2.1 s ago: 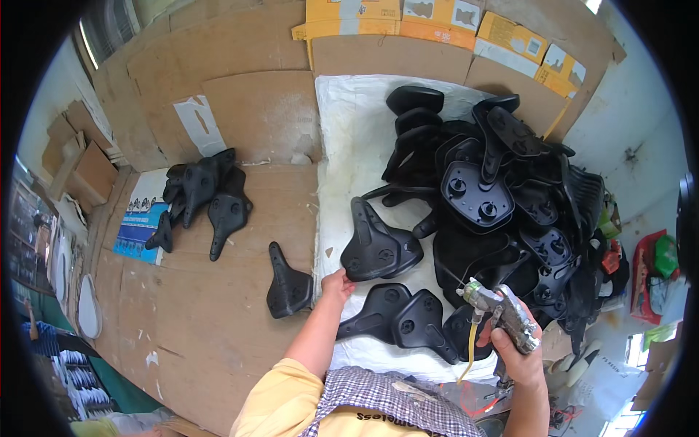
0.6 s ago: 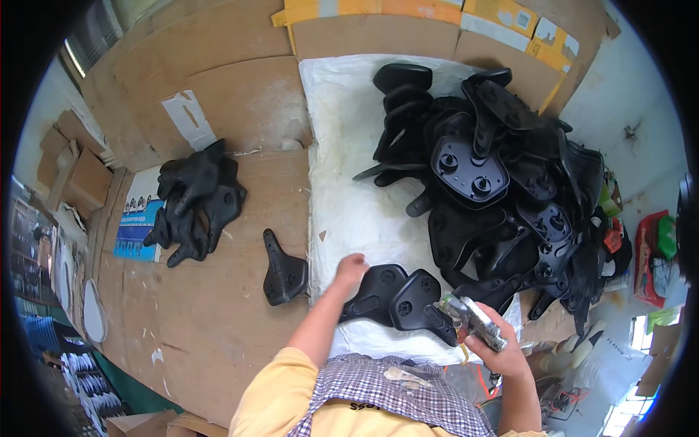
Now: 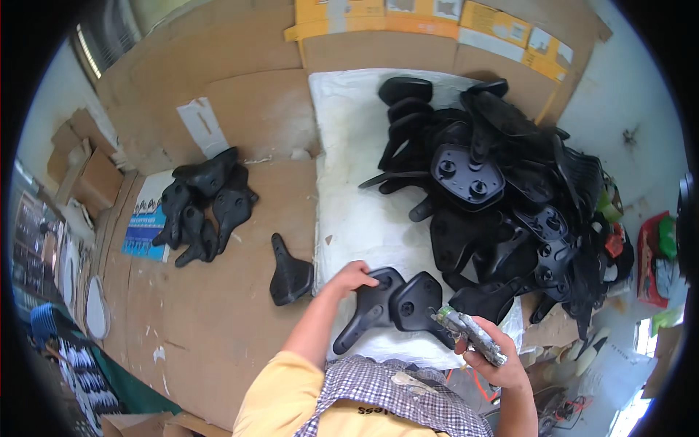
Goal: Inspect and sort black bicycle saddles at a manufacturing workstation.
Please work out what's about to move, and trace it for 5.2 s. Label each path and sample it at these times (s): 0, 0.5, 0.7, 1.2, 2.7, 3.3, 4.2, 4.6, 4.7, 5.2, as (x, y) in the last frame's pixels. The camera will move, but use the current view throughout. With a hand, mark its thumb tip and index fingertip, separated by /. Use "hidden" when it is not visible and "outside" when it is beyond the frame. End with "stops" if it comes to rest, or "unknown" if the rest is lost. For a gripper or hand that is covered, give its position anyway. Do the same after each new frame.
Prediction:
metal spray gun: (470, 333) (482, 336) (483, 344) (486, 331) (534, 372) (559, 368) (559, 364) (554, 372) (553, 376) (546, 372)
black saddle shell: (374, 303) (329, 237) (325, 243) (213, 245) (213, 245) (213, 245) (213, 245) hidden hidden hidden
black saddle shell: (418, 304) (418, 304) (418, 304) (418, 304) (380, 290) (264, 292) (221, 326) stops
black saddle shell: (482, 302) (482, 302) (482, 302) (482, 302) (482, 302) (482, 302) (389, 310) (266, 299) (263, 309) (263, 309)
left hand: (376, 284)/(371, 275) (307, 224)/(300, 223) (304, 233)/(298, 232) (231, 269)/(238, 272) (349, 293)/(344, 289) (331, 319)/(329, 314) (393, 341)/(391, 328) (428, 320)/(408, 310) (466, 331)/(471, 312) (453, 324)/(446, 311)
right hand: (464, 358)/(468, 321) (473, 360)/(479, 322) (473, 369)/(477, 330) (480, 353)/(484, 315) (531, 389)/(531, 363) (554, 385)/(556, 361) (554, 383)/(555, 357) (550, 387)/(552, 363) (548, 390)/(551, 367) (542, 388)/(543, 365)

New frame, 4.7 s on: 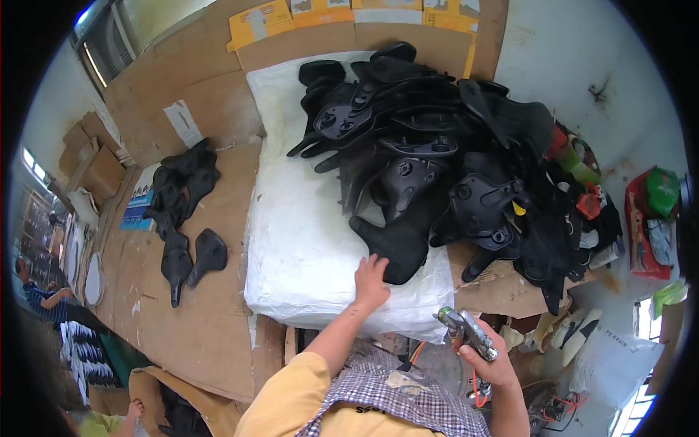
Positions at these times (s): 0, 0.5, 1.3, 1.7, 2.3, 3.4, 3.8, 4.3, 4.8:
metal spray gun: (466, 332) (451, 323) (434, 319) (422, 320) (419, 314) (376, 258) (348, 257) (324, 263) (307, 235)
black saddle shell: (395, 246) (393, 247) (293, 275) (283, 262) (283, 263) (171, 229) stops
black saddle shell: hidden hidden hidden hidden hidden (315, 186) (300, 190) (305, 245) (281, 202)
black saddle shell: hidden hidden hidden hidden hidden (258, 162) (250, 161) (210, 176) (210, 176)
left hand: (384, 285)/(384, 261) (370, 276)/(363, 263) (311, 245)/(301, 236) (278, 288)/(286, 299) (274, 286)/(273, 279) (343, 216)/(320, 188) (279, 187)/(277, 185) (281, 239)/(275, 238) (259, 215)/(264, 215)
right hand: (460, 352)/(464, 321) (447, 346)/(448, 314) (432, 339)/(433, 309) (421, 342)/(416, 312) (421, 337)/(410, 306) (366, 276)/(376, 248) (334, 271)/(350, 250) (310, 285)/(327, 254) (290, 262)/(306, 226)

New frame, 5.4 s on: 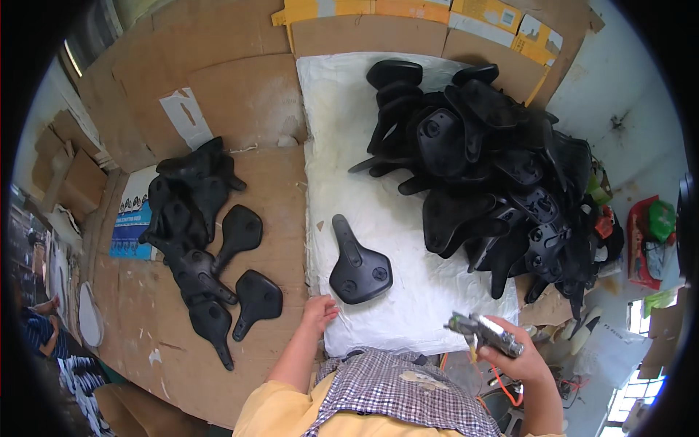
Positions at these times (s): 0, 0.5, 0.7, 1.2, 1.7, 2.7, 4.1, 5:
metal spray gun: (485, 333) (497, 322) (496, 308) (504, 286) (457, 291) (483, 311) (467, 287) (467, 269)
black saddle shell: (358, 268) (280, 206) (220, 159) hidden hidden hidden hidden hidden
black saddle shell: (440, 142) (440, 142) (440, 142) (427, 155) (362, 252) (333, 245) (243, 188) (243, 188)
black saddle shell: hidden hidden hidden (422, 168) (346, 246) (366, 270) hidden hidden
black saddle shell: hidden hidden hidden hidden hidden hidden (350, 197) (311, 221)
left hand: (327, 295)/(327, 296) (261, 236)/(269, 236) (314, 174)/(307, 170) (400, 160)/(389, 146) (379, 301)/(384, 278) (307, 256)/(305, 254) (336, 222)/(334, 203) (282, 211)/(286, 209)
right hand: (481, 354)/(481, 323) (490, 344)/(492, 312) (491, 326)/(491, 299) (499, 298)/(499, 278) (451, 312)/(453, 281) (481, 335)/(480, 296) (463, 307)/(462, 278) (461, 292)/(460, 257)

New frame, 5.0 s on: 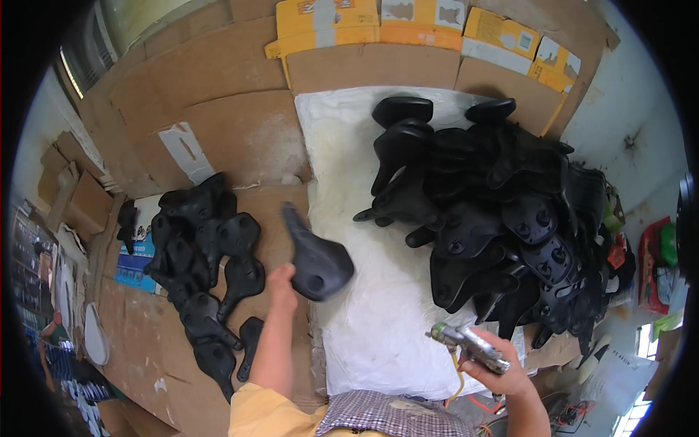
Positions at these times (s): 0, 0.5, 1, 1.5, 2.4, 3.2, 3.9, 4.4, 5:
metal spray gun: (470, 346) (479, 336) (463, 342) (484, 377) (502, 359) (486, 339) (477, 309) (463, 294) (456, 327)
black saddle shell: (317, 262) (213, 239) stops
black saddle shell: (402, 202) (417, 190) (357, 268) (376, 262) (297, 238) (166, 277) stops
black saddle shell: hidden hidden (343, 271) (343, 271) (343, 271) (337, 271) (200, 196) hidden hidden
black saddle shell: (400, 147) (400, 147) (400, 147) (400, 147) (400, 147) (400, 147) (400, 147) (400, 147) (349, 202)
black saddle shell: hidden hidden hidden hidden hidden hidden hidden (414, 129) (356, 168)
black saddle shell: (403, 110) (403, 110) (403, 110) (403, 110) (403, 110) (403, 110) (403, 110) (408, 110) (393, 203)
left hand: (285, 262)/(288, 259) (386, 218)/(385, 199) (349, 291)/(339, 294) (347, 269)/(339, 267) (276, 260)/(282, 257) (341, 292)/(342, 291) (353, 173)/(333, 163) (388, 156)/(381, 134) (326, 216)/(330, 199)
right hand: (462, 370)/(464, 334) (473, 355)/(476, 324) (459, 364)/(459, 332) (477, 401)/(481, 366) (494, 385)/(500, 347) (479, 362)/(479, 325) (469, 331)/(471, 301) (459, 306)/(459, 289) (451, 348)/(453, 316)

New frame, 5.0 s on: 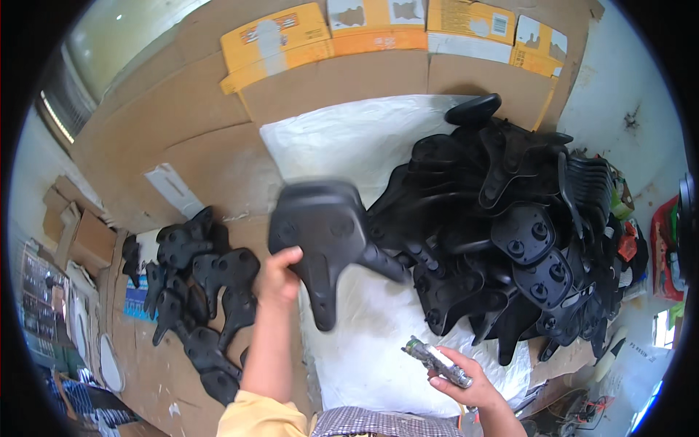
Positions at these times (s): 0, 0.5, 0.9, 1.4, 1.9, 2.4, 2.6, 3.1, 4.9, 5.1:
metal spray gun: (437, 362) (452, 428) (469, 434) (450, 430) (468, 429) (459, 406) (483, 402) (470, 415) (469, 436) (470, 434)
black saddle shell: (318, 237) (338, 314) (333, 311) (228, 307) (184, 249) (184, 249) (184, 249) hidden hidden hidden
black saddle shell: (319, 202) (342, 320) (340, 338) (340, 338) (309, 293) (280, 321) (215, 329) (201, 308) stops
black saddle shell: hidden hidden hidden hidden (333, 321) (299, 342) (231, 350) (229, 356) stops
black saddle shell: (355, 240) (364, 319) (344, 321) (344, 321) (344, 321) (344, 321) (344, 321) (336, 314) hidden hidden
black saddle shell: hidden hidden hidden hidden hidden (444, 295) (444, 295) (444, 295) (364, 333) (327, 317)
left hand: (296, 254)/(302, 234) (325, 322)/(319, 314) (313, 314)/(308, 309) (215, 327)/(215, 320) (290, 301)/(291, 293) (261, 336)/(261, 325) (204, 344)/(204, 337) (322, 311)/(318, 307) (347, 338)/(345, 330) (311, 327)/(310, 315)
right hand: (432, 384)/(435, 350) outside/(449, 418) outside/(464, 428) outside/(446, 420) outside/(467, 417) (451, 431)/(452, 396) (473, 422)/(479, 388) (460, 435)/(469, 402) outside/(469, 425) outside/(468, 425)

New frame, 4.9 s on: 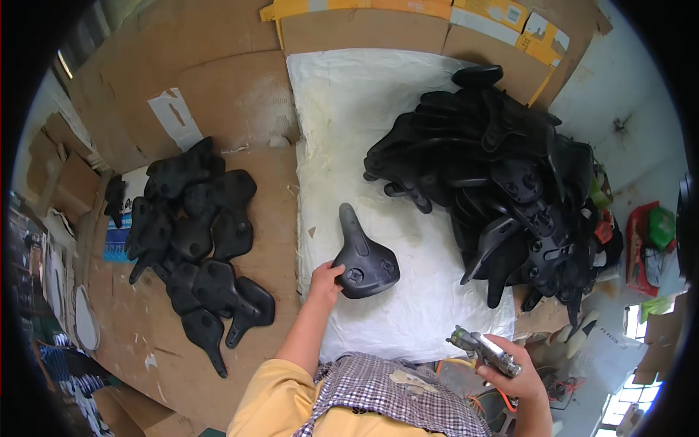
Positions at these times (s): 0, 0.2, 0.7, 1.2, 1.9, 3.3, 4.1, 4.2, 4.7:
metal spray gun: (485, 351) (483, 350) (489, 347) (497, 315) (482, 294) (480, 277) (472, 307) (474, 314) (476, 308)
black saddle shell: (364, 260) (333, 236) hidden hidden hidden hidden hidden hidden hidden
black saddle shell: (368, 273) (366, 267) (349, 260) (217, 210) hidden hidden hidden hidden hidden
black saddle shell: hidden (377, 264) (377, 264) (257, 202) hidden hidden hidden hidden hidden
black saddle shell: hidden hidden hidden (407, 155) (381, 145) hidden hidden hidden hidden
black saddle shell: hidden hidden hidden hidden hidden (433, 106) (362, 257) (353, 254) (336, 263)
left hand: (344, 268)/(341, 262) (312, 251)/(310, 240) (331, 280)/(330, 280) (204, 228)/(188, 227) (343, 172)/(339, 169) (438, 145)/(440, 132) (347, 256)/(350, 250) (333, 256)/(339, 246) (314, 263)/(319, 247)
right hand: (479, 373)/(483, 338) (478, 374)/(480, 341) (484, 366)/(487, 337) (489, 334)/(494, 302) (475, 315)/(478, 285) (475, 291)/(477, 270) (464, 330)/(469, 297) (468, 338)/(471, 303) (464, 337)/(471, 296)

